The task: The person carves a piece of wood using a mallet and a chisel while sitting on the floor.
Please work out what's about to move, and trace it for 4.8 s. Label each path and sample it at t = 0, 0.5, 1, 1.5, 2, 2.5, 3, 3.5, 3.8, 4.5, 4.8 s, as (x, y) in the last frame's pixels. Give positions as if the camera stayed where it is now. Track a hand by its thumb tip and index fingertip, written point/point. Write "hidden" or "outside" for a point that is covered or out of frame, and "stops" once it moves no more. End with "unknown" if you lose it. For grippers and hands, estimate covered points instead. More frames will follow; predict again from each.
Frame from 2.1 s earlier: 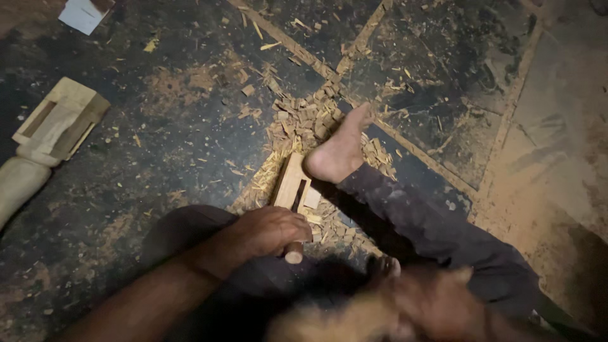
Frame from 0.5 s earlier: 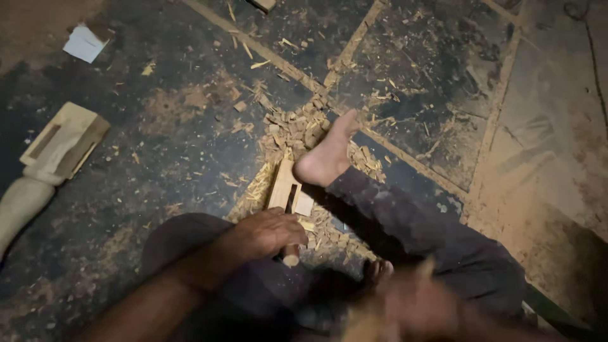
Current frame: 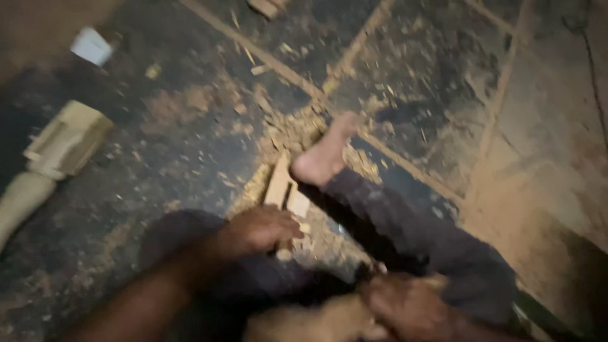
wooden mallet: (337, 318) (346, 268) (350, 269) (409, 219) (518, 251) (474, 146) (525, 166) (363, 223) (345, 254) (345, 263) (344, 280)
chisel with dark brown handle: (284, 245) (282, 229) (281, 235) (292, 144) (302, 169) (295, 171) (296, 164) (285, 153) (307, 128) (236, 203) (240, 201)
left hand: (283, 239)/(302, 235) (283, 236)/(305, 234) (280, 234)/(299, 230) (317, 149)/(307, 129) (321, 173)/(308, 152) (317, 171)/(307, 152) (316, 169)/(309, 158) (306, 160)/(298, 161) (325, 134)/(315, 129) (288, 209)/(266, 193) (287, 208)/(264, 195)
right hand: (353, 120)/(335, 126) (352, 114)/(323, 131) (363, 270)/(370, 234) (408, 283)/(414, 252) (421, 272)/(438, 241) (378, 236)/(390, 200) (395, 231)/(401, 210) (366, 255)/(358, 243) (365, 285)/(357, 280) (369, 290)/(364, 274) (361, 313)/(359, 294)

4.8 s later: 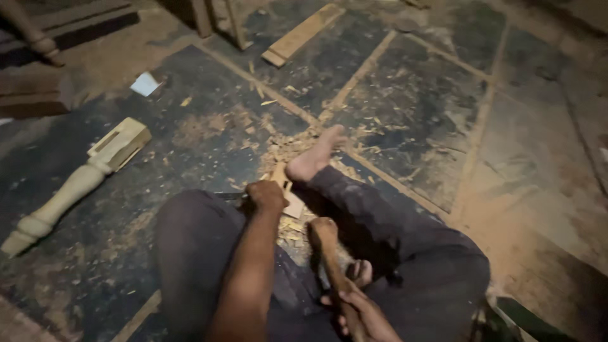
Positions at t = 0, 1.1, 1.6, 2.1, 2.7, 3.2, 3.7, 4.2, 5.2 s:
wooden mallet: (333, 266) (335, 270) (476, 234) (317, 191) (349, 166) (350, 155) (349, 198) (327, 274) (321, 270)
chisel with dark brown handle: (249, 197) (269, 147) (275, 155) (286, 164) (297, 173) (289, 174) (293, 151) (246, 135) (302, 181)
left hand: (287, 206)/(269, 194) (295, 151)/(283, 147) (302, 160)/(294, 149) (310, 186)/(310, 176) (312, 184)/(306, 174) (307, 182)/(300, 175) (308, 162)/(300, 156) (271, 137)/(264, 139) (309, 153)/(322, 164)
right hand: (345, 292)/(347, 284) (343, 293)/(344, 283) (368, 268)/(379, 251) (331, 238)/(347, 231) (348, 225)/(363, 223) (333, 224)/(347, 218) (352, 234)/(349, 245) (356, 321)/(351, 315) (308, 224)/(321, 194)

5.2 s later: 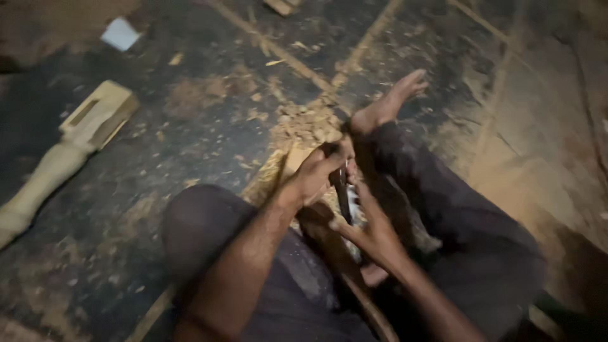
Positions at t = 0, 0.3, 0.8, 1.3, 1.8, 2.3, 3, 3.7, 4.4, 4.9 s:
wooden mallet: (347, 271) (347, 271) (347, 271) (347, 271) (347, 271) (349, 258) (349, 256) (379, 173) (362, 167) (371, 166)
chisel with dark brown handle: (340, 185) (365, 175) (364, 153) (376, 158) stops
chisel with pale handle: hidden (350, 170) (350, 170) (358, 173) (298, 143) (304, 158) (311, 162) (306, 178) hidden hidden
left hand: (344, 147)/(353, 156) (304, 139)/(300, 132) (286, 125)/(286, 121) (298, 125)/(297, 123) (316, 143)/(312, 145) (326, 160)/(316, 163) (331, 167)/(319, 172) (326, 181)/(317, 182) (326, 189)/(319, 191) (332, 192)/(325, 194)
right hand: (339, 226)/(352, 190) (358, 198)/(361, 197) (358, 205)/(365, 195) (358, 205)/(358, 202) (329, 216)/(326, 214) (352, 293)/(365, 257) (353, 293)/(365, 255) (398, 241)/(416, 188) (388, 230)/(391, 179) (387, 233)/(393, 183)

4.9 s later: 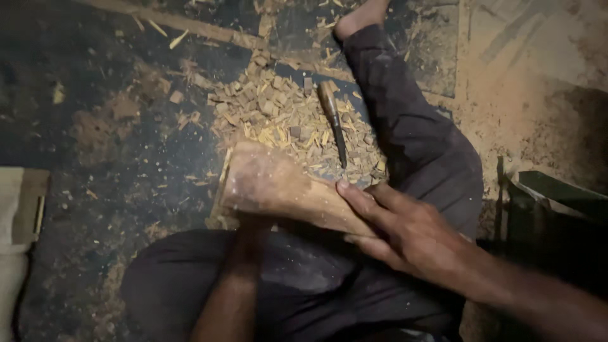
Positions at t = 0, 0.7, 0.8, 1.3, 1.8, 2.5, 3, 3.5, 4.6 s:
wooden mallet: (304, 198) (344, 189) (350, 195) (356, 215) stops
chisel with pale handle: hidden (249, 164) (231, 187) (192, 186) (198, 125) (315, 158) (318, 159) (316, 158) hidden
left hand: (289, 178)/(282, 181) (274, 167)/(267, 171) (262, 171)/(254, 177) (216, 165)/(209, 174) (223, 133)/(197, 103) (337, 182)/(311, 162) (340, 184)/(309, 166) (338, 182)/(310, 166) (305, 168)/(311, 157)
right hand: (357, 249)/(347, 184) (360, 231)/(364, 175) (362, 225)/(368, 179) (260, 203)/(270, 186) (255, 194)/(264, 191) (281, 204)/(275, 199) (277, 205)/(272, 195) (277, 206)/(271, 195) (217, 120)/(246, 147)

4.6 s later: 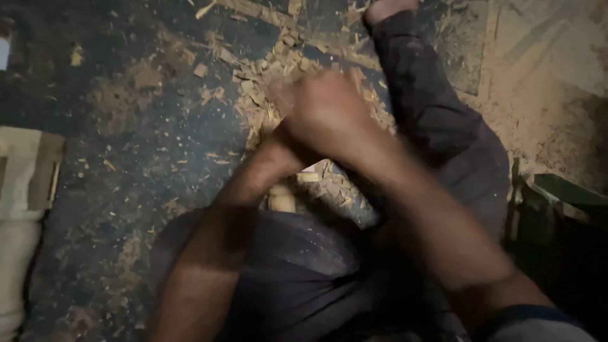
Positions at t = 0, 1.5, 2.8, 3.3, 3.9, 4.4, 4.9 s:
chisel with pale handle: hidden (212, 135) hidden hidden hidden (290, 120) (318, 114)
left hand: (341, 142)/(347, 131) (265, 133)/(250, 129) (307, 132)/(299, 127) (311, 131)/(305, 125) (291, 130)/(292, 125) (325, 129)/(309, 117) (345, 124)/(328, 109)
right hand: (273, 77)/(292, 112) (348, 117)/(336, 112) (205, 146)/(256, 159) (208, 153)/(250, 165) (226, 171)/(256, 162) (353, 119)/(337, 115) (363, 122)/(350, 118)

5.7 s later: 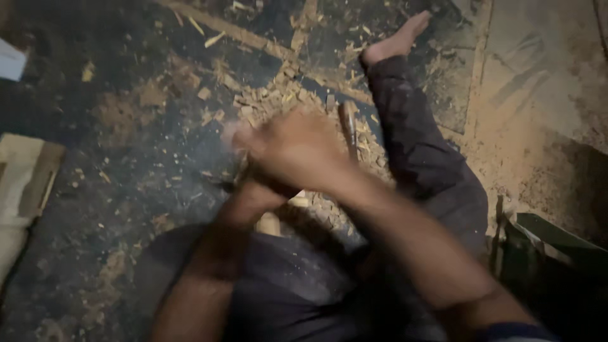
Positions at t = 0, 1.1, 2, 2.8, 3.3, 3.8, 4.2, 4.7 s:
wooden mallet: hidden (352, 211) (377, 250) stops
chisel with pale handle: hidden (206, 119) (245, 147) hidden hidden hidden hidden (291, 154)
left hand: (296, 166)/(308, 153) (234, 114)/(221, 111) (274, 142)/(260, 136) (297, 145)/(282, 138) (323, 130)/(311, 112) (315, 142)/(308, 116) (296, 134)/(306, 103) (322, 160)/(300, 141)
right hand: (233, 141)/(265, 164) (347, 237)/(355, 195) (347, 229)/(352, 203) (318, 196)/(280, 151) (288, 164)/(265, 123) (305, 153)/(244, 100) (233, 138)/(271, 155) (356, 122)/(333, 121)

